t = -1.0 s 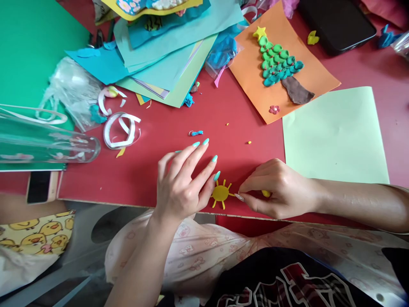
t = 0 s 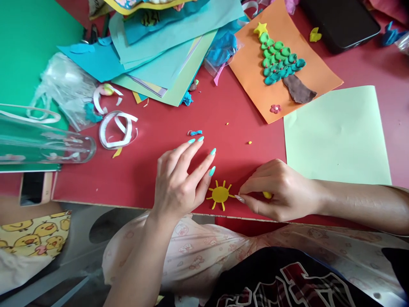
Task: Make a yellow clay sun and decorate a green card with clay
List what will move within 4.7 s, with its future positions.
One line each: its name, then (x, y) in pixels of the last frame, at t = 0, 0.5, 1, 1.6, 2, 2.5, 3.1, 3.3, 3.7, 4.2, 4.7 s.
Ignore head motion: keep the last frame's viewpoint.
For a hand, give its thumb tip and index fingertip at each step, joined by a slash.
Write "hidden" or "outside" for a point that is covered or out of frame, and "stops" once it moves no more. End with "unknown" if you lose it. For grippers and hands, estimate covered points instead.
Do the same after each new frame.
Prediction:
small yellow clay strip: hidden hidden hidden (212, 158) (212, 159) (212, 159) (211, 165) stops
left hand: (210, 171)/(217, 153) (212, 169)/(218, 150) (217, 170)/(221, 154) (212, 170)/(219, 157) (209, 170)/(218, 153) (209, 173)/(215, 159) (204, 175)/(214, 167) (197, 175)/(208, 169) (203, 167)/(212, 166) (201, 172)/(207, 162) (201, 168)/(207, 169)

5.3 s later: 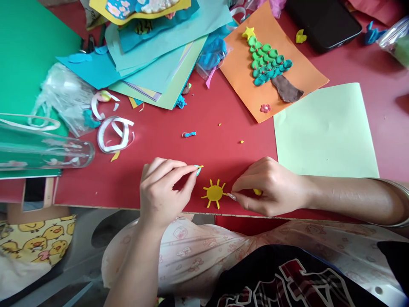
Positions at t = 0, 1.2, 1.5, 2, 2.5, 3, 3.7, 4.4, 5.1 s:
small yellow clay strip: (201, 166) (223, 204) (225, 200) (225, 203) (228, 219) hidden hidden hidden hidden
yellow clay lump: (258, 192) (257, 191) (262, 202) (258, 203) (259, 204) (257, 196) hidden hidden (245, 154)
left hand: (195, 169)/(201, 169) (220, 215)/(221, 212) (224, 212)/(223, 211) (228, 221)/(229, 215) (218, 232)/(221, 224) (201, 228)/(208, 222) (235, 162)/(235, 165) (230, 158)/(235, 156) (302, 249)/(291, 227)
right hand: (235, 193)/(238, 200) (236, 194)/(237, 200) (244, 210)/(238, 212) (237, 206)/(234, 206) (238, 207)/(237, 209) (237, 205)/(223, 200) (232, 153)/(231, 155) (230, 151)/(229, 148) (233, 161)/(234, 163)

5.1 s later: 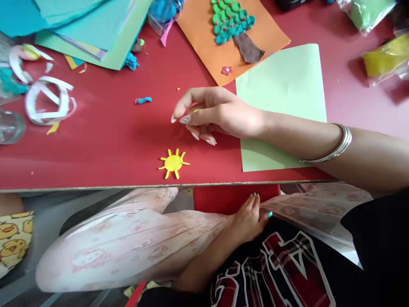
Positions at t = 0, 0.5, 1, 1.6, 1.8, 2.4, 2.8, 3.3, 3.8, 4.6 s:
yellow clay lump: (196, 111) (195, 110) (194, 110) (192, 108) (192, 109) (184, 103) (189, 107) (194, 109) stops
left hand: (268, 217)/(262, 201) (253, 206)/(264, 201) (256, 207)/(261, 200) (260, 216)/(255, 216) (233, 232)/(241, 232) (121, 101)/(131, 100) (131, 105)/(143, 103) (147, 110)/(157, 107) (153, 127)/(158, 119) (149, 131)/(155, 123)
right hand: (185, 121)/(179, 117) (184, 120)/(180, 123) (180, 121)/(178, 122) (179, 122)/(179, 123) (177, 122)/(178, 125) (173, 111)/(175, 121) (177, 116)/(176, 125) (181, 119)/(178, 124) (180, 121)/(178, 127) (182, 122)/(177, 127)

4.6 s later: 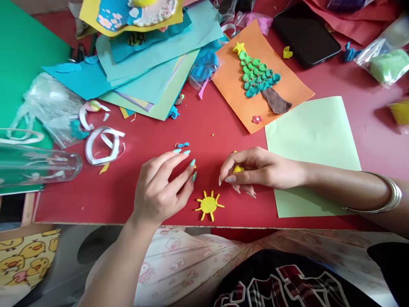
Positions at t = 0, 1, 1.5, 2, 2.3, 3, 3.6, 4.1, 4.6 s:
left hand: (188, 175)/(196, 170) (187, 176)/(198, 157) (195, 183)/(204, 168) (198, 183)/(207, 170) (200, 183)/(207, 166) (198, 183)/(201, 164) (194, 182)/(202, 167) (186, 178)/(198, 168) (187, 190)/(199, 176)

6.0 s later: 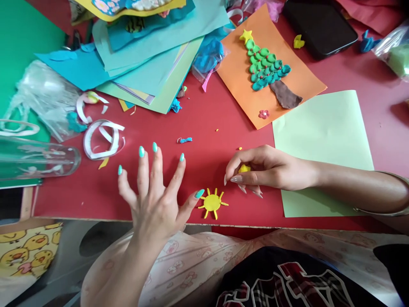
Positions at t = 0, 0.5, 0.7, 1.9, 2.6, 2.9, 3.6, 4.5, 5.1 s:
small yellow clay strip: (182, 166) (181, 166) (181, 166) (182, 174) hidden hidden (231, 216) (224, 214) (223, 213)
left hand: (198, 191)/(189, 161) (197, 188)/(191, 162) (193, 189)/(186, 163) (183, 178)/(178, 184) (205, 207)/(204, 218) (227, 215)/(225, 230) (230, 229)/(222, 237) (220, 243)/(222, 228) (221, 239)/(222, 225)
right hand: (233, 179)/(227, 182) (232, 180)/(227, 183) (233, 180)/(227, 183) (233, 182)/(227, 184) (236, 184)/(228, 188) (236, 182)/(228, 188) (236, 181)/(227, 187) (248, 219)/(237, 225) (244, 217)/(236, 219)

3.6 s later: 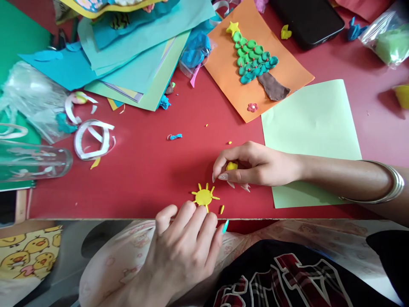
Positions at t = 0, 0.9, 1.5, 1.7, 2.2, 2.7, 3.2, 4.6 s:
small yellow clay strip: (222, 209) (215, 208) (215, 207) stops
left hand: (220, 222)/(213, 230) (212, 236)/(214, 221) (212, 232)/(213, 219) stops
right hand: (223, 174)/(215, 180) (238, 212)/(229, 217) (234, 209)/(227, 212) (233, 208)/(226, 211) (232, 207)/(228, 211) (232, 206)/(230, 211) (231, 206)/(226, 210) (229, 208)/(224, 209)

